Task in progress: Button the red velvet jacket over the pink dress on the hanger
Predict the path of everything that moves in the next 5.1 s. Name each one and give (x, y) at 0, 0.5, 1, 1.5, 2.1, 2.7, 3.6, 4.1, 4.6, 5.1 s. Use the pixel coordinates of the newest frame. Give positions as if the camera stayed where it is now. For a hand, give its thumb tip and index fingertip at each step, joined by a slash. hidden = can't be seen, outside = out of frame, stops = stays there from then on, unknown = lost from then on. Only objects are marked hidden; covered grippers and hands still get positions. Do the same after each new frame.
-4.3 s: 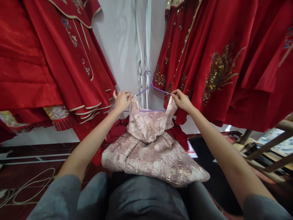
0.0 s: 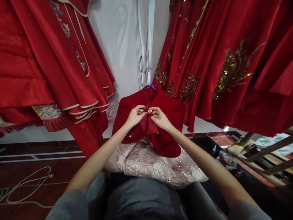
left hand: (146, 113)/(146, 108) (146, 114)/(146, 112) (149, 114)/(150, 112) (150, 115)/(151, 114) (152, 113)/(153, 113) (155, 117)/(154, 114) (153, 124)/(154, 119) (138, 126)/(139, 125) (136, 122)/(133, 120) (133, 121)/(133, 119)
right hand: (151, 118)/(150, 110) (150, 114)/(152, 110) (151, 113)/(153, 111) (152, 114)/(155, 111) (153, 113)/(156, 109) (153, 110)/(156, 109) (160, 125)/(164, 117) (144, 129)/(146, 123) (143, 124)/(145, 122) (140, 123)/(142, 122)

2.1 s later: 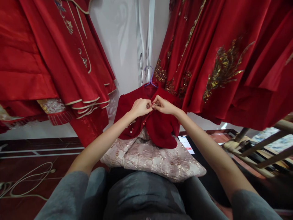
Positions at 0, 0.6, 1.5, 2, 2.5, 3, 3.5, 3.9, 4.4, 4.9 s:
red velvet jacket: (149, 117) (150, 118) (151, 117) (149, 113) (148, 112) (147, 111) (146, 107) (145, 105) (147, 106) (150, 107)
left hand: (151, 109)/(152, 109) (154, 112)/(153, 110) (152, 119)/(153, 115) (138, 120)/(139, 120) (136, 117)/(133, 115) (133, 116)/(133, 114) (135, 114)/(134, 113) (132, 113)/(134, 112) (136, 113)/(136, 112) (139, 114)/(140, 113)
right hand: (152, 108)/(155, 104) (152, 105)/(155, 105) (158, 119)/(163, 112) (144, 122)/(145, 118) (142, 119)/(144, 117) (140, 117)/(141, 117) (137, 112)/(138, 112) (135, 109)/(136, 110) (139, 109)/(138, 110) (141, 110)/(142, 111)

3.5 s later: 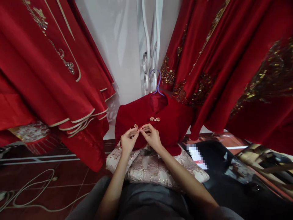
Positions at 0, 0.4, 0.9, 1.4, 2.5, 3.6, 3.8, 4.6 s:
left hand: (139, 132)/(138, 129) (135, 130)/(137, 128) (140, 128)/(140, 127) (143, 130)/(144, 129) (136, 145)/(136, 138) (138, 153)/(140, 150) (140, 151)/(141, 149) (140, 148)/(141, 147)
right hand: (141, 130)/(142, 129) (138, 126)/(139, 126) (143, 126)/(142, 125) (146, 127)/(146, 127) (147, 134)/(150, 132) (152, 157)/(150, 152) (143, 150)/(144, 145) (141, 146)/(140, 145)

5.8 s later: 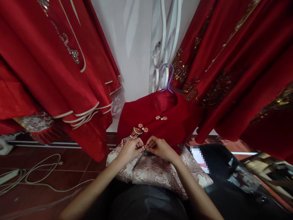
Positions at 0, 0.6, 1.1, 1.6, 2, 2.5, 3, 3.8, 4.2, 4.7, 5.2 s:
pink brocade dress: (153, 170) (153, 170) (153, 170) (153, 170) (153, 170) (153, 170) (153, 170) (153, 170) (160, 155) (159, 156) (159, 161)
red velvet jacket: (157, 125) (158, 124) (158, 124) (161, 125) (166, 125) (169, 125) (172, 109) (172, 123) (174, 130) stops
left hand: (143, 148)/(142, 147) (146, 140)/(143, 140) (143, 130)/(144, 129) (156, 123)/(158, 120) (164, 118)/(164, 117) (160, 118)/(161, 114) (133, 105)/(133, 92) (127, 124)/(127, 122) (129, 101)/(131, 100) (126, 106)/(125, 106) (144, 126)/(143, 130)
right hand: (148, 150)/(147, 145) (151, 150)/(147, 147) (157, 159)/(152, 154) (158, 151)/(154, 147) (153, 156)/(149, 153) (156, 138)/(155, 137) (181, 108)/(189, 105) (200, 105)/(191, 119) (199, 112)/(197, 110) (209, 114)/(208, 113) (192, 128)/(191, 130)

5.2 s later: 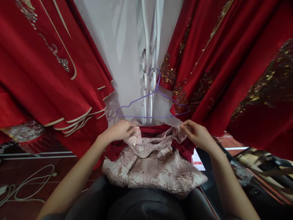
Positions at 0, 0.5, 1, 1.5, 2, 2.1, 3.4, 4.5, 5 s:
pink brocade dress: (152, 162) (154, 160) (153, 161) (154, 161) (150, 157) stops
red velvet jacket: (155, 132) (155, 132) (155, 132) (155, 132) (155, 132) (155, 132) (118, 140) (150, 112) (153, 111)
left hand: (136, 129)/(136, 133) (158, 134)/(157, 134) (156, 135)/(155, 136) (161, 133)/(161, 134) (113, 115)/(112, 117) (113, 115)/(112, 116) (128, 124)/(127, 125) (131, 97)/(129, 98) (137, 106)/(135, 105)
right hand: (181, 128)/(181, 129) (195, 112)/(195, 112) (204, 117)/(204, 117) (178, 103)/(176, 103) (179, 104)/(178, 103) (178, 104)/(178, 103) (178, 105)/(178, 104) (165, 96)/(165, 105) (190, 102)/(187, 98)

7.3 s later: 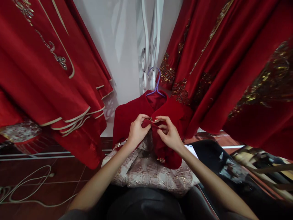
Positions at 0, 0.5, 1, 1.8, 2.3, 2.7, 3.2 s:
left hand: (150, 124)/(150, 118) (149, 124)/(151, 122) (156, 127)/(156, 125) (156, 127)/(157, 129) (153, 127)/(158, 130) (152, 135)/(152, 135) (142, 136)/(141, 139)
right hand: (158, 129)/(157, 120) (159, 123)/(157, 121) (162, 123)/(158, 120) (159, 125)/(158, 120) (164, 132)/(165, 114) (160, 139)/(157, 132) (142, 144)/(144, 138)

